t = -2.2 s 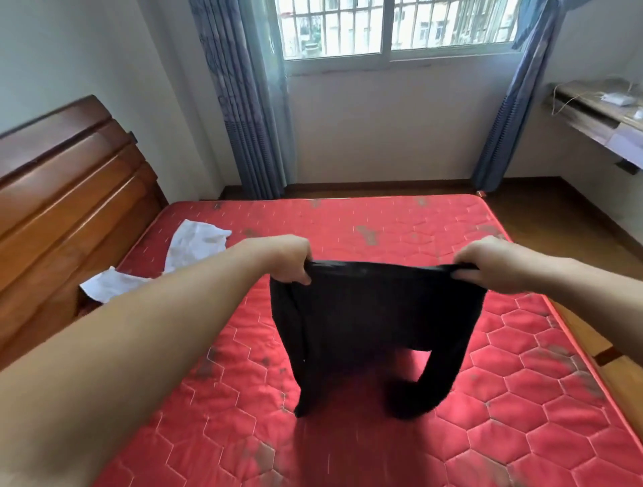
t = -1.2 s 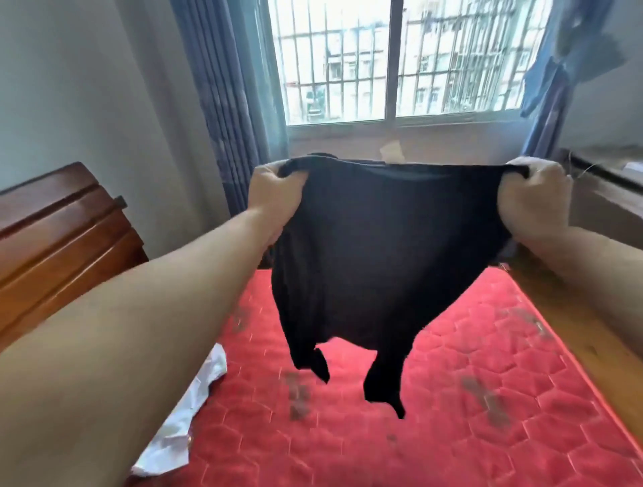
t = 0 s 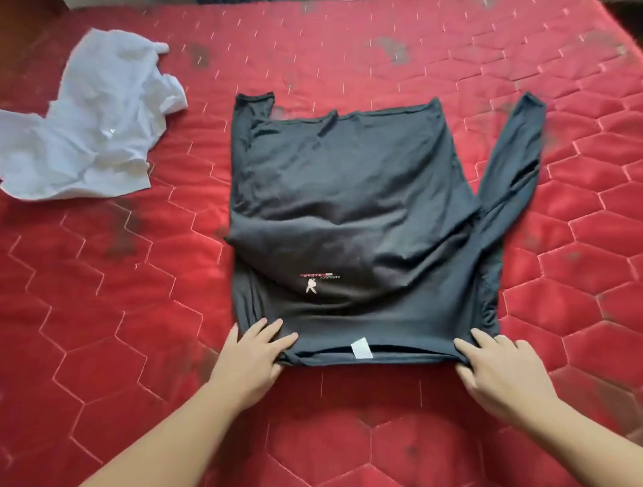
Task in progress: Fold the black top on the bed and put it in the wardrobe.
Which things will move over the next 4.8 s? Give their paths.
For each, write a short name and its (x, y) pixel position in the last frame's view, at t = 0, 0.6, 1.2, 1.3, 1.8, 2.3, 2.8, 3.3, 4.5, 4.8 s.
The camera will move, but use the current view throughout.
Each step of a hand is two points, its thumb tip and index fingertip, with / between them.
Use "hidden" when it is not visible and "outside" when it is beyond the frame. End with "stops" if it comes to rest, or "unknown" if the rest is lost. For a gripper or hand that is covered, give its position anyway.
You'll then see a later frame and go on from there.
black long-sleeved top: (362, 236) (365, 286) (351, 249) (348, 248) (332, 247) (300, 248) (326, 246) (367, 254) (343, 237) (352, 253)
left hand: (283, 357)/(297, 324) (304, 383)/(300, 358) (243, 242)/(239, 248) (241, 243)/(237, 249) (178, 262)/(184, 264) (204, 298)/(221, 260) (251, 319)/(272, 293) (268, 216)/(268, 198) (254, 223)/(262, 213) (262, 267)/(254, 273)
right hand: (454, 366)/(456, 346) (372, 388)/(387, 379) (286, 285)/(295, 257) (286, 285)/(298, 259) (266, 276)/(281, 253) (189, 216)/(188, 218) (323, 112)/(306, 128) (362, 155)/(356, 177) (332, 218)/(318, 201) (342, 189)/(360, 194)

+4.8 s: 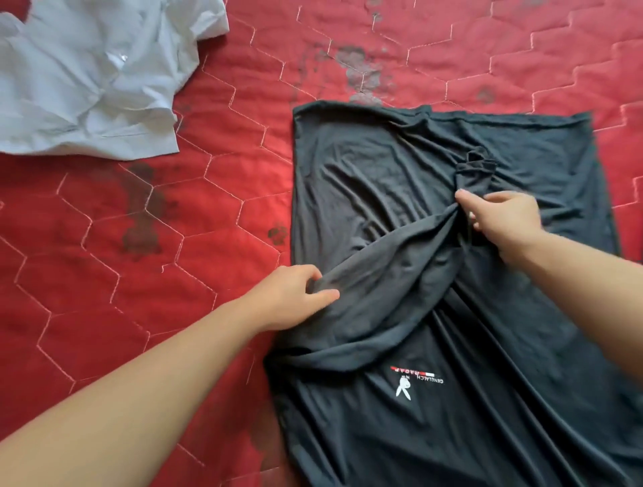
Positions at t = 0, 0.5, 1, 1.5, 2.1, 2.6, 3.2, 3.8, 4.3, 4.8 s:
black long-sleeved top: (467, 291) (463, 294) (466, 293) (471, 287) (466, 285) (465, 284) (462, 266) (468, 259) (449, 266) (451, 288)
left hand: (337, 290)/(322, 293) (315, 307)/(296, 319) (297, 318)/(249, 331) (321, 306)/(318, 305) (353, 245)/(337, 261) (344, 216)/(336, 242) (383, 172)/(368, 139) (361, 141)/(356, 113) (300, 284)/(321, 269) (321, 310)/(312, 295)
right hand: (456, 191)/(473, 198) (422, 234)/(450, 217) (469, 213)/(466, 235) (470, 195)/(464, 198) (499, 176)/(492, 178) (526, 163)/(524, 156) (427, 150)/(441, 116) (429, 149)/(442, 117) (341, 282)/(359, 294) (324, 355)/(311, 352)

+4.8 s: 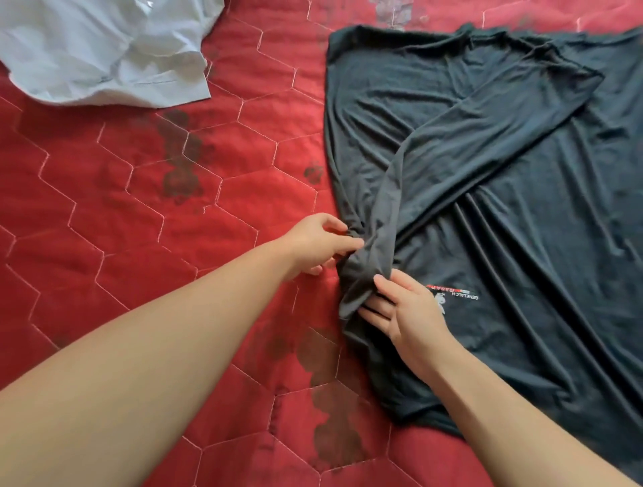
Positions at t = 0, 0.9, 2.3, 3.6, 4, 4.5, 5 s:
black long-sleeved top: (497, 206) (506, 208) (525, 249) (467, 196) (463, 194) (476, 206) (490, 198)
left hand: (362, 241)/(351, 229) (322, 213)/(322, 221) (385, 386)/(361, 362) (345, 166)/(334, 124) (332, 164)/(314, 121) (454, 132)/(446, 124) (435, 189)/(413, 193)
right hand: (368, 279)/(356, 275) (386, 304)/(409, 319) (412, 443)/(414, 448) (328, 80)/(337, 51) (372, 88)/(377, 58) (567, 56)/(572, 62) (607, 56)/(630, 51)

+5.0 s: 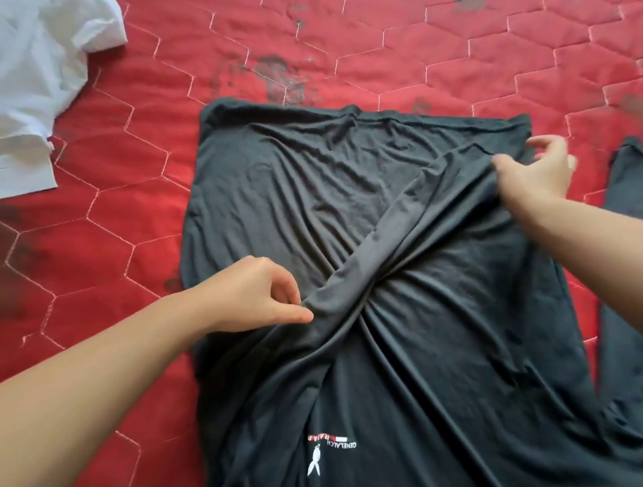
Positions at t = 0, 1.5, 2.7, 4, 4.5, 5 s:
black long-sleeved top: (387, 311) (377, 316) (384, 312) (386, 320) (387, 330) (387, 342)
left hand: (316, 313)/(294, 313) (278, 261)/(279, 296) (367, 257)/(367, 262) (263, 338)/(244, 348) (213, 317)/(218, 332) (219, 314)/(197, 341)
right hand: (496, 154)/(518, 147) (336, 198)/(350, 205) (472, 192)/(446, 189) (305, 374)/(323, 403) (326, 430)/(330, 455) (302, 440)/(296, 451)

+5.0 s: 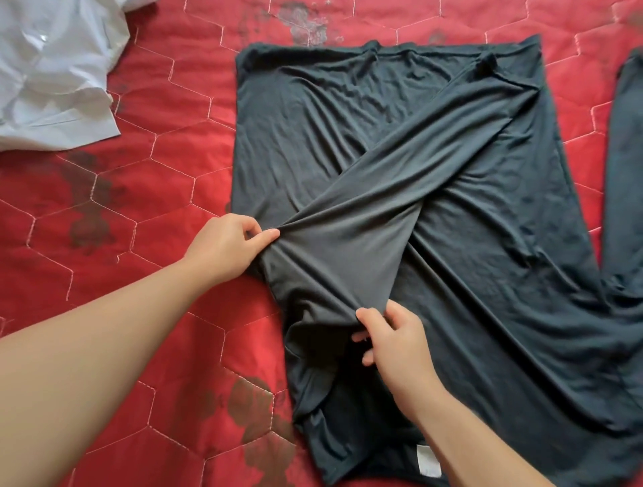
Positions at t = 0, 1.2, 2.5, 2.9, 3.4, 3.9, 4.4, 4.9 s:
black long-sleeved top: (422, 231) (418, 242) (456, 255) (455, 249) (468, 253) (476, 248) (464, 244) (458, 250)
left hand: (276, 226)/(259, 249) (256, 255)/(224, 261) outside/(642, 284) outside/(619, 306) (602, 287)/(604, 296) (595, 291)/(603, 299) (593, 291)/(604, 300) (608, 290)/(608, 300)
right hand: (358, 310)/(353, 319) (298, 410)/(305, 429) outside/(622, 286) outside outside outside outside outside

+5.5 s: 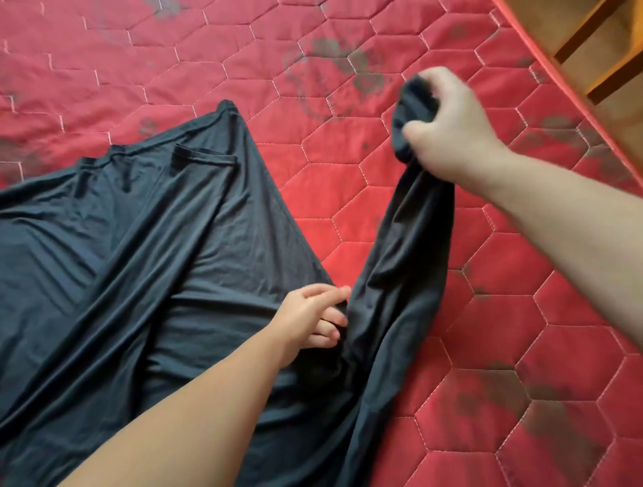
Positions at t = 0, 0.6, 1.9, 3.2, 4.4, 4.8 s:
black long-sleeved top: (176, 351) (184, 346) (166, 326) (154, 336) (161, 355) (169, 347)
left hand: (351, 286)/(345, 300) (219, 225)/(231, 223) (55, 236)/(39, 218) (177, 334)/(183, 303) (322, 427)/(331, 405) (178, 305)/(161, 269)
right hand: (412, 124)/(404, 90) (318, 267)/(339, 235) (143, 226)/(176, 235) (234, 306)/(265, 301) (304, 333)/(300, 319) (232, 347)/(217, 310)

